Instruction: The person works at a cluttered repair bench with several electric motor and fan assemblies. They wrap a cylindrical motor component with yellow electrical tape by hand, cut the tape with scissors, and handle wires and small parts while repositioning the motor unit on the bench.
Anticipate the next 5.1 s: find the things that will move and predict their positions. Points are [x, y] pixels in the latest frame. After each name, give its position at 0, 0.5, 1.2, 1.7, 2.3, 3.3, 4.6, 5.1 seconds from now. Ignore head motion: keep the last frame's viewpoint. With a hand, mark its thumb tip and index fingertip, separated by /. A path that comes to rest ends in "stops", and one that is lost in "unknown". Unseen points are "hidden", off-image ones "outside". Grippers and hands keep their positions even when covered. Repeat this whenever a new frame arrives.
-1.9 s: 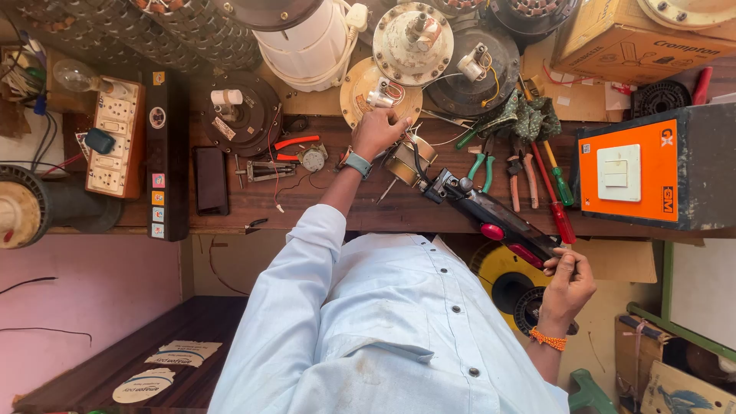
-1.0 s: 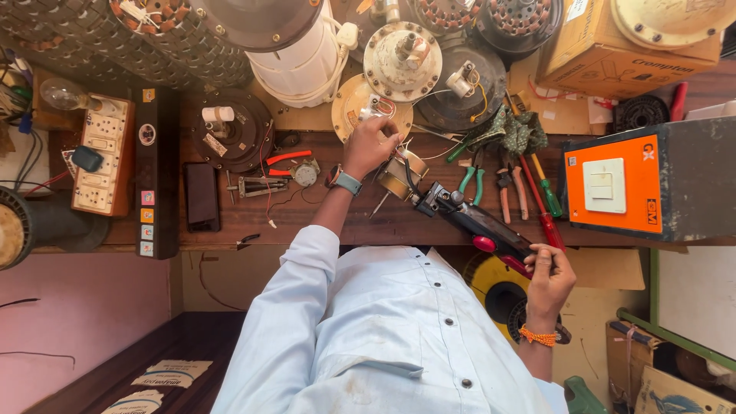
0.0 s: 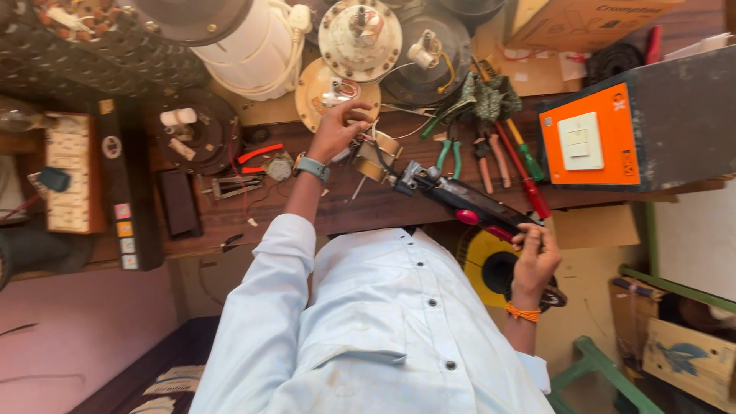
left hand: [365, 124]/[370, 107] [364, 121]/[365, 114] [365, 114]/[363, 122] [360, 117]/[361, 123] [364, 125]/[364, 115] [359, 122]/[352, 124] stops
right hand: [533, 228]/[521, 227] [540, 233]/[523, 235] [536, 232]/[522, 233] [544, 234]/[525, 235] [546, 232]/[526, 233] [544, 229]/[524, 231] [537, 233]/[515, 232] [526, 178]/[505, 178]

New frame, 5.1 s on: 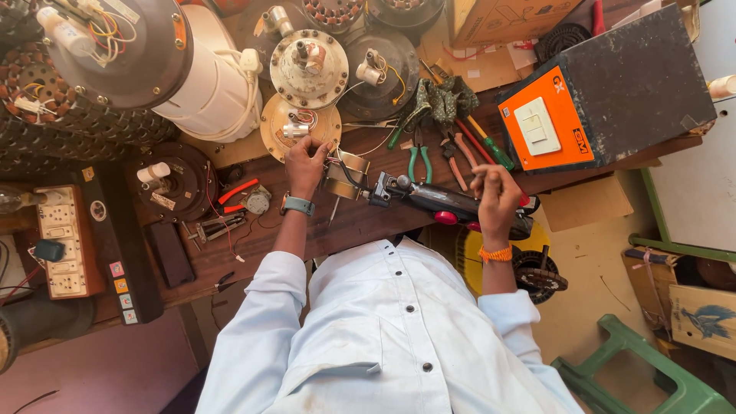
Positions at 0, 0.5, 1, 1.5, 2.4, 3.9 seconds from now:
green patterned cloth: [444, 101] [448, 96] [503, 89] [371, 176] [578, 246] hidden
left hand: [328, 142]/[321, 148] [290, 185]/[290, 185] [322, 187]/[327, 185] [344, 175]/[353, 164] [285, 206]/[303, 205] [347, 374]/[349, 373]
right hand: [493, 170]/[475, 173] [422, 105]/[434, 84] [511, 112]/[520, 103] [361, 200]/[355, 181] [557, 149]/[590, 122] [497, 393]/[496, 378]

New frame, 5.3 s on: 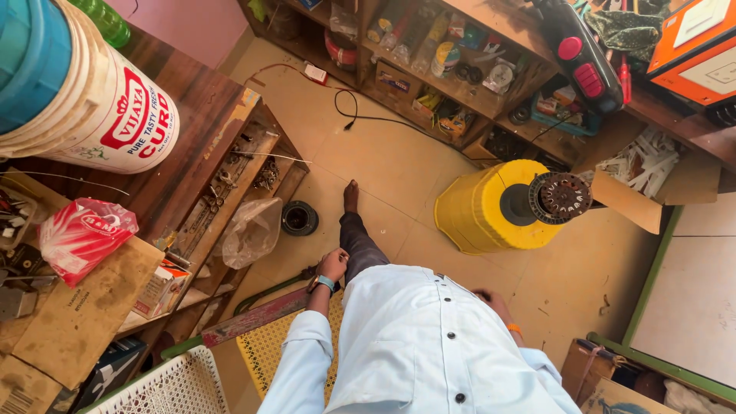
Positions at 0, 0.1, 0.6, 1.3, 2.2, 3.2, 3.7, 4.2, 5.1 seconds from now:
left hand: [350, 252]/[351, 250] [350, 252]/[352, 250] [350, 255]/[352, 255] [356, 251]/[356, 247] [335, 231]/[334, 232] unknown
right hand: [465, 286]/[461, 283] [464, 295]/[459, 292] [465, 296]/[459, 294] [453, 273]/[447, 272] [456, 229]/[450, 230] [402, 185]/[396, 188] [413, 176]/[407, 180] [413, 177]/[409, 179] [512, 86]/[490, 77]

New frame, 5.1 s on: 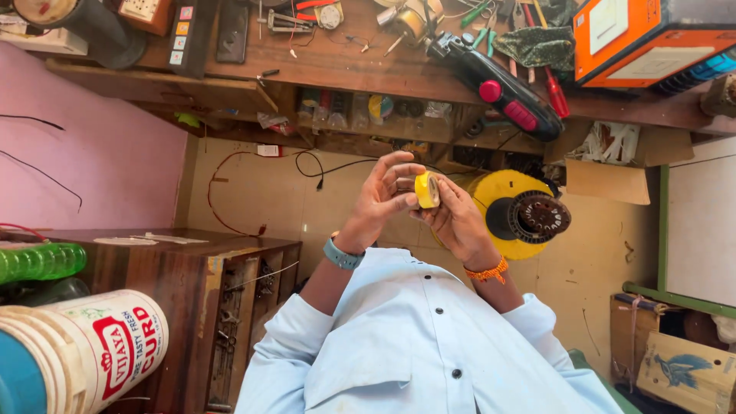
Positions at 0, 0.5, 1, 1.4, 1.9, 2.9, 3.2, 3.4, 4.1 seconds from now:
yellow electrical tape roll: [427, 190] [402, 151] [387, 107] [459, 62] outside [450, 2] [451, 8] [451, 12] [452, 1]
black fan body with pink buttons and motor: [483, 72] [483, 72] [483, 72] [483, 72] [483, 72] [483, 72] [457, 72] stops
left hand: [412, 198]/[409, 159] [390, 145]/[390, 132] [381, 90]/[380, 89] [370, 26]/[371, 34] [400, 12]/[397, 17] [438, 8]/outside [426, 29]/[427, 8] [424, 36]/[426, 24] [424, 19]/[422, 21]
right hand: [445, 181]/[422, 174] [418, 141]/[400, 138] [389, 125]/[389, 123] [454, 72]/[449, 73] [448, 0]/[445, 6] [437, 12]/[441, 7] [437, 16]/[442, 11] [437, 20]/[442, 14] [436, 12]/outside

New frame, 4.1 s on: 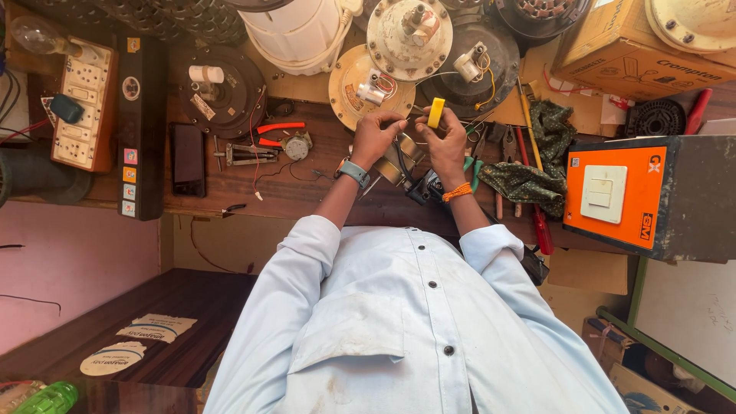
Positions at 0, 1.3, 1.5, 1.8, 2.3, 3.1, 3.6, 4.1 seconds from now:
yellow electrical tape roll: [436, 113] [427, 113] [422, 113] [415, 115] [413, 116] [406, 128] [409, 131] [418, 131]
black fan body with pink buttons and motor: [436, 190] [438, 192] [433, 192] [436, 190] [437, 191] [440, 197] [443, 199] [450, 203]
left hand: [405, 122]/[403, 120] [402, 129]/[393, 103] [402, 128]/[396, 116] [393, 133]/[390, 127] [406, 123]/[406, 116] [399, 125]/[386, 102] [400, 125]/[399, 122] [405, 125]/[405, 122]
right hand: [418, 125]/[426, 109] [421, 125]/[424, 121] [416, 120]/[426, 115] [417, 123]/[417, 117] [418, 122]/[415, 117] [416, 132]/[411, 128] [423, 140]/[412, 130] [418, 125]/[416, 115]

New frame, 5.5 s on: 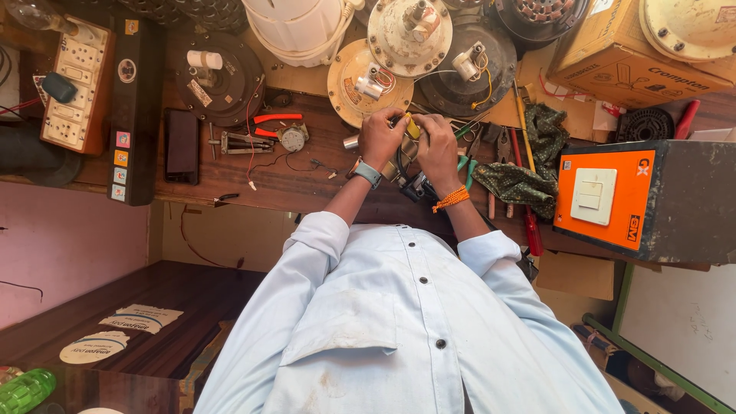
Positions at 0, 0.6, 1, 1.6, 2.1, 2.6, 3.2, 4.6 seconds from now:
yellow electrical tape roll: [412, 127] [411, 125] [410, 125] hidden hidden hidden hidden [508, 125]
black fan body with pink buttons and motor: [429, 193] [428, 191] [438, 196] [445, 201] [445, 201] [440, 200] [436, 199] [450, 209]
left hand: [406, 117]/[402, 113] [405, 119]/[404, 112] [404, 122]/[406, 117] [403, 130]/[391, 75] [405, 131]/[395, 77] [408, 133]/[405, 124] [396, 130]/[395, 126] [395, 125]/[392, 119]
right hand: [422, 129]/[415, 117] [426, 142]/[413, 119] [418, 129]/[414, 118] [411, 131]/[408, 125] [411, 129]/[412, 123] [414, 127]/[417, 125] [410, 126]/[412, 122] [528, 122]/[516, 115]

